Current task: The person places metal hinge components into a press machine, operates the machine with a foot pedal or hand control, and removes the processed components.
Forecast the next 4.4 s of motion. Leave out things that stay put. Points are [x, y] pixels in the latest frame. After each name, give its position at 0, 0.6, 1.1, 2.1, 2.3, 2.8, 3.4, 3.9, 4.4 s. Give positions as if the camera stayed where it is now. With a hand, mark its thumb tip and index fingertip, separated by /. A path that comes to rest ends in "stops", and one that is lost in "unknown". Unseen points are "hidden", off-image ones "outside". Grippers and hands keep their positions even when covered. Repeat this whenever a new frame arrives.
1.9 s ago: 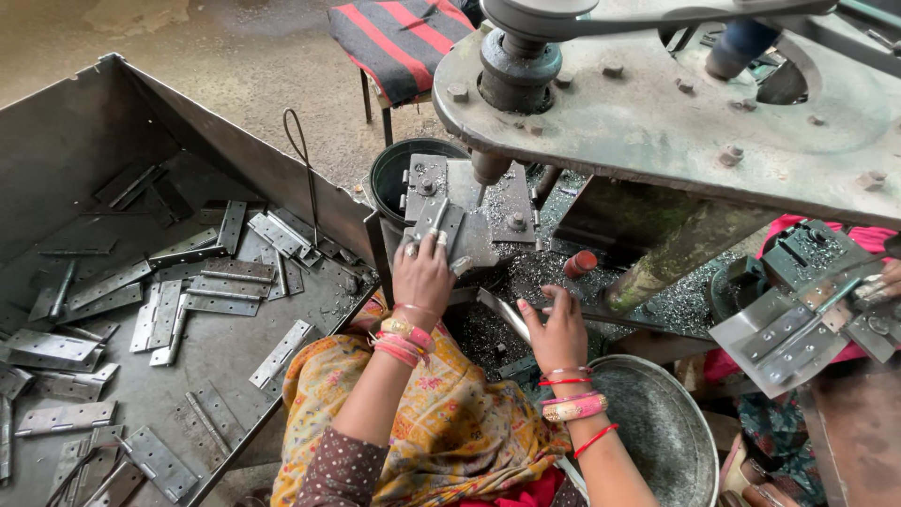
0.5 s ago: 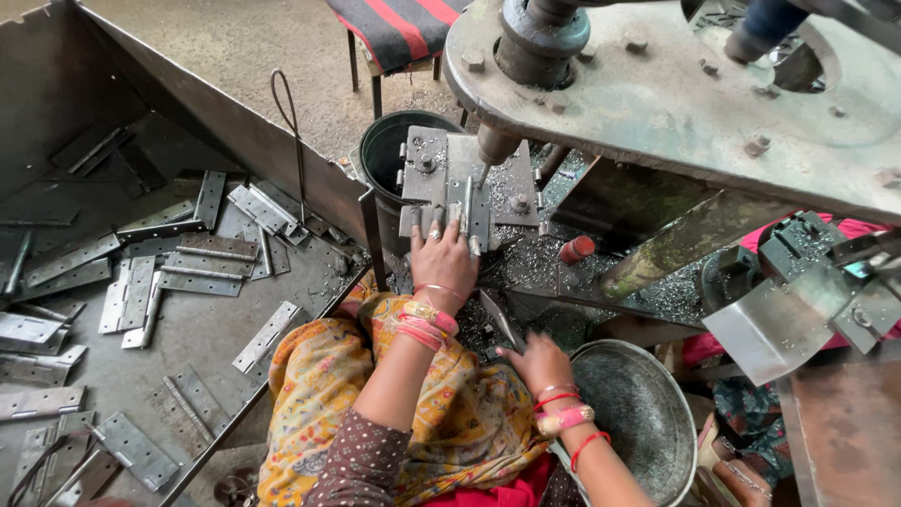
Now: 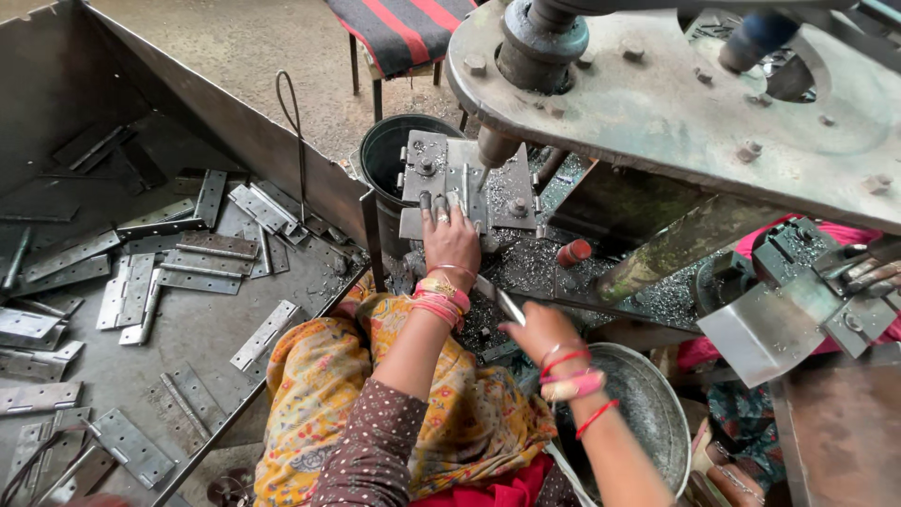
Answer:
steel machine lever: [504, 303] [505, 306] [511, 307] [535, 296] [541, 300] [540, 290] [542, 292] [531, 290] [487, 293]
steel hinge: [466, 194] [470, 179] [473, 172] [456, 167] stops
steel hinge: [135, 289] [135, 289] [135, 289] [135, 289] [142, 277] [148, 300] [142, 294] [142, 291] [154, 337]
left hand: [466, 229]/[460, 219] [469, 223]/[466, 214] [467, 218]/[464, 213] [189, 290]/[143, 280] [184, 296]/[130, 284] [195, 312]/[171, 312] [175, 308]/[152, 296] [166, 312]/[153, 296] [188, 327]/[168, 322]
right hand: [503, 331]/[527, 325] [502, 335]/[529, 334] [507, 334]/[535, 337] [559, 283]/[576, 283] [565, 280]/[580, 281] [557, 281]/[570, 282] [562, 283]/[580, 286] [557, 289]/[571, 285] [508, 292]/[521, 292]

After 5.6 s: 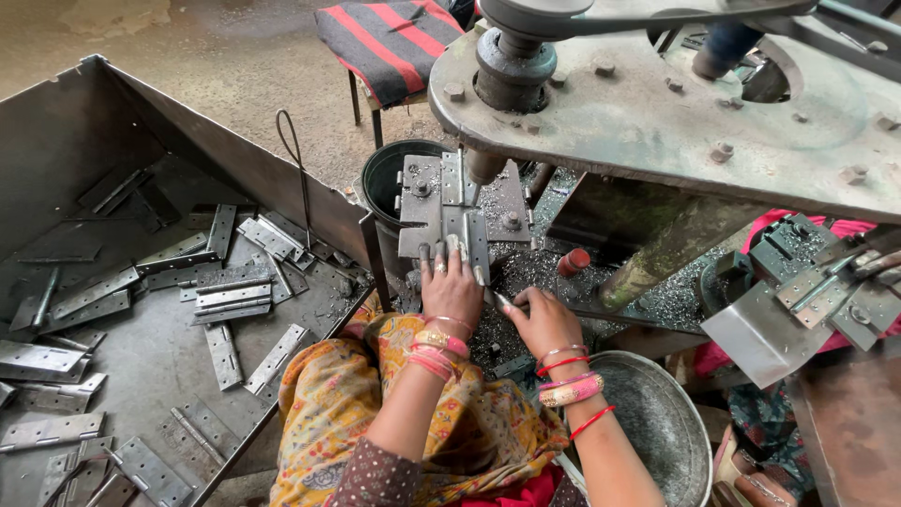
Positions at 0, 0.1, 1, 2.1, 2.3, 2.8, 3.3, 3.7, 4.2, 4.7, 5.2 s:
steel machine lever: [501, 301] [503, 298] [509, 305] [510, 308] [503, 332] [504, 311] [511, 319] [505, 314] [503, 313] [503, 306] [500, 322]
steel hinge: [466, 242] [467, 238] [464, 207] [467, 182] [465, 179] [469, 231] [470, 244] [486, 273] [443, 224] [466, 227] [463, 230]
left hand: [473, 271]/[461, 262] [474, 267]/[462, 256] [469, 239]/[460, 229] [464, 225]/[461, 217] [461, 214]/[455, 201] [463, 274]/[464, 274] [460, 273]/[460, 251] [492, 280]/[469, 273] [457, 244]/[431, 217] [469, 261]/[460, 243] [471, 257]/[457, 248]
right hand: [508, 306]/[523, 303] [506, 306]/[524, 304] [508, 335]/[531, 333] [509, 336]/[535, 329] [502, 361]/[527, 357] [513, 304]/[544, 285] [520, 299]/[560, 278] [521, 303]/[558, 280] [519, 304]/[553, 283] [507, 317]/[528, 302] [508, 358]/[531, 343]

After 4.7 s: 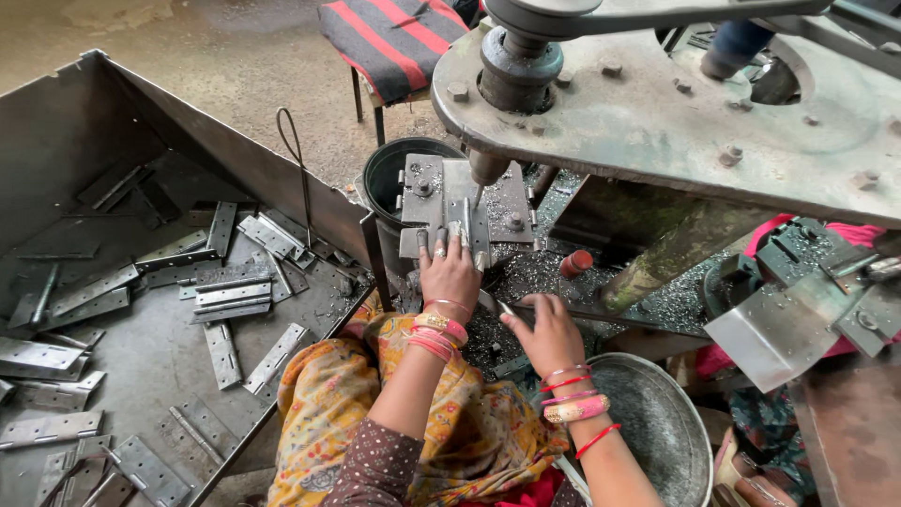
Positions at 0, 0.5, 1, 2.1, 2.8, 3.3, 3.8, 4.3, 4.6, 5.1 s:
steel machine lever: [504, 308] [500, 325] [505, 329] [503, 335] [514, 335] [526, 314] [525, 310] [508, 320] stops
steel hinge: [467, 230] [464, 232] [465, 208] [466, 194] [462, 183] stops
steel hinge: [222, 355] [222, 355] [222, 355] [222, 355] [222, 355] [218, 333] [223, 333] [292, 245] [447, 234] [469, 250]
left hand: [470, 263]/[461, 245] [472, 259]/[458, 250] [465, 250]/[459, 238] [467, 246]/[463, 237] [469, 239]/[467, 232] [252, 339]/[216, 335] [230, 354]/[230, 355] [302, 279]/[289, 275] [457, 268]/[456, 235] [478, 277]/[463, 263]
right hand: [507, 320]/[529, 305] [508, 361]/[531, 346] [510, 365]/[532, 359] [507, 369]/[529, 365] [517, 368]/[544, 363] [534, 341]/[562, 343] [531, 337]/[561, 343] [511, 346]/[538, 343] [507, 345]/[534, 345] [502, 346]/[532, 344]

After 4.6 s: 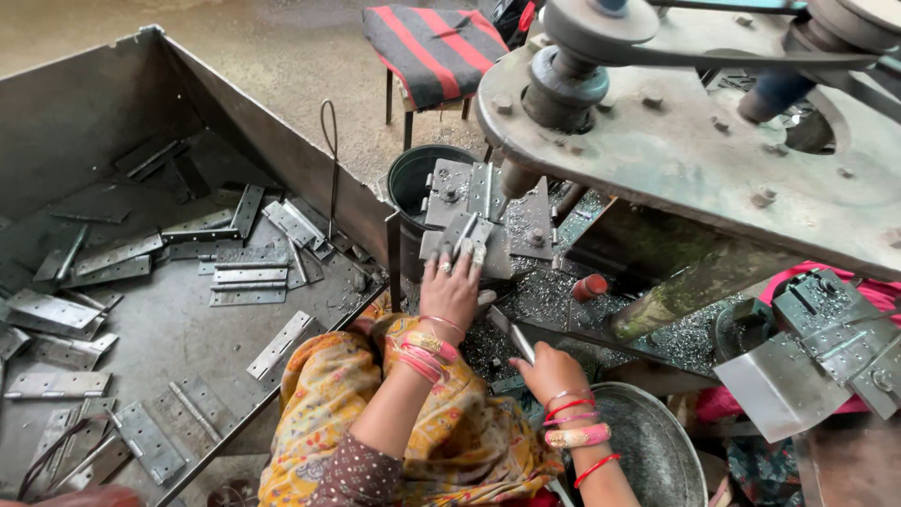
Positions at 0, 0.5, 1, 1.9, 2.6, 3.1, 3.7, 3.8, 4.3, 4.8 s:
steel machine lever: [512, 332] [514, 335] [507, 351] [513, 323] [504, 344] [507, 327] [506, 327] [507, 327] [512, 326] [505, 342]
steel hinge: [469, 242] [487, 260] [482, 243] [486, 203] [481, 190] [482, 240] [475, 241] [454, 250] [483, 250] [484, 234]
left hand: [472, 276]/[475, 243] [491, 288]/[478, 272] [478, 279]/[473, 265] [484, 242]/[481, 233] [475, 226]/[471, 222] [480, 294]/[475, 283] [487, 255]/[487, 247] [483, 258]/[483, 242] [477, 281]/[473, 256] [476, 271]/[470, 259]
right hand: [512, 359]/[538, 362] [507, 360]/[537, 361] [502, 381]/[530, 378] [509, 357]/[538, 356] [502, 370]/[529, 373] [522, 325]/[547, 314] [528, 322]/[553, 310] [526, 321]/[554, 310] [522, 321]/[545, 312] [506, 376]/[532, 363]

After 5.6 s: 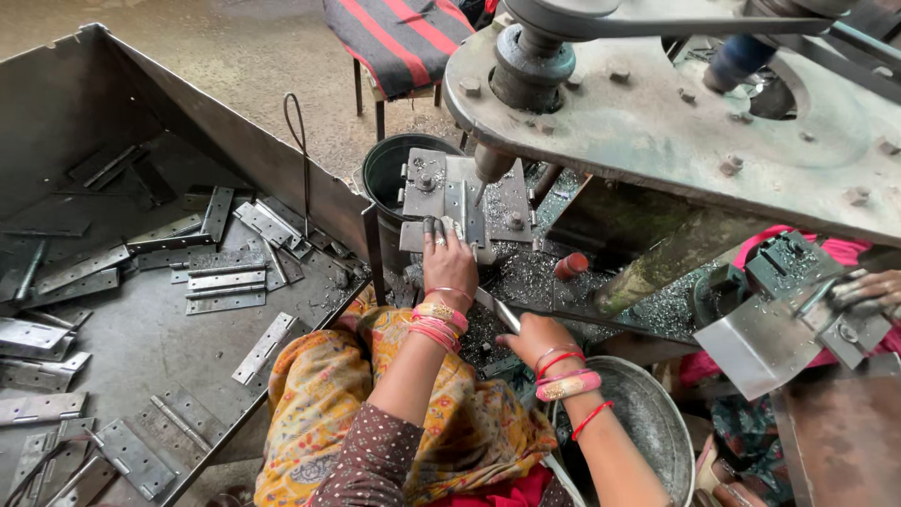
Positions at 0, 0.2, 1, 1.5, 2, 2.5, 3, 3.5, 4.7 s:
steel machine lever: [500, 310] [498, 331] [497, 319] [498, 325] [501, 335] [520, 307] [516, 308] [518, 307] [503, 319]
steel hinge: [465, 213] [465, 207] [468, 193] [467, 186] stops
steel hinge: [265, 348] [265, 348] [265, 348] [265, 348] [265, 348] [265, 348] [286, 314] [294, 302] [382, 291]
left hand: [463, 250]/[454, 240] [463, 249]/[456, 239] [470, 241]/[459, 225] [468, 238]/[461, 227] [467, 216]/[459, 201] [317, 299]/[306, 288] [263, 321]/[252, 313] [295, 314]/[310, 295] [372, 316]/[373, 306]
right hand: [500, 341]/[525, 337] [499, 357]/[524, 354] [498, 352]/[526, 349] [496, 362]/[522, 362] [500, 360]/[524, 361] [528, 334]/[555, 350] [522, 330]/[553, 348] [520, 330]/[550, 345] [503, 342]/[530, 344]

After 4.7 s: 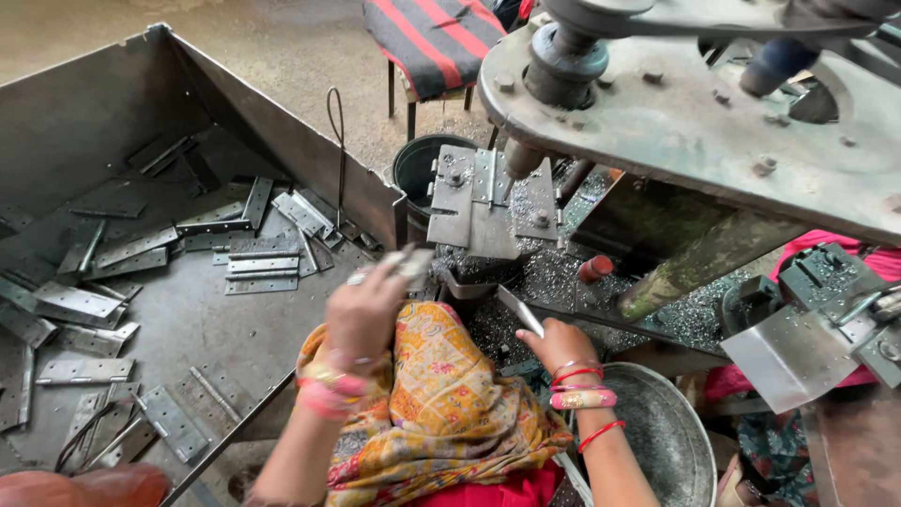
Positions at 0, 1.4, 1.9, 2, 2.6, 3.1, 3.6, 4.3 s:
steel hinge: [408, 268] [489, 204] [490, 186] [490, 178] [490, 175] [488, 193] [503, 254] [481, 225]
left hand: [396, 293]/[398, 285] [488, 237]/[480, 222] [486, 227]/[478, 208] [487, 223]/[480, 212] [483, 211]/[478, 200] [481, 241]/[478, 235] [506, 257]/[498, 245] [477, 254]/[467, 230]
right hand: [518, 332]/[545, 337] [520, 324]/[546, 332] [518, 327]/[546, 330] [517, 323]/[545, 327] [515, 334]/[544, 336] [526, 315]/[544, 311] [543, 296]/[570, 283] [538, 299]/[560, 292]

